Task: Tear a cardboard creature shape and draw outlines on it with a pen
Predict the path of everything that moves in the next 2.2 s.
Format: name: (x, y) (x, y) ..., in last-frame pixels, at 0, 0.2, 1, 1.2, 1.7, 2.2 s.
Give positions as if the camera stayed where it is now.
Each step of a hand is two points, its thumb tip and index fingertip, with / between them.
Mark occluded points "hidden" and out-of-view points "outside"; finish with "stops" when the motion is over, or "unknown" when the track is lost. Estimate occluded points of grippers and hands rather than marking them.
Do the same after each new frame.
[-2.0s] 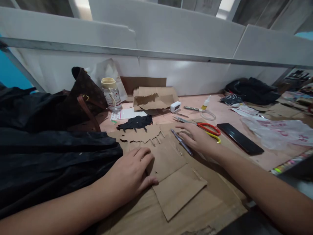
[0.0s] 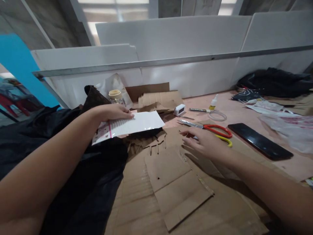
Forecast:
white rhinestone sticker sheet: (130, 125) (136, 129) (144, 132) (145, 132) (149, 131) (152, 130)
left hand: (135, 116)/(130, 119) (136, 119)/(132, 121) (132, 120)/(131, 121) (127, 119)/(125, 122) (130, 130)/(130, 120) (147, 146)/(150, 119)
right hand: (183, 138)/(180, 135) (176, 127)/(174, 126) (173, 123)/(176, 126) (174, 124)/(176, 126) (171, 124)/(174, 125) (167, 131)/(169, 124)

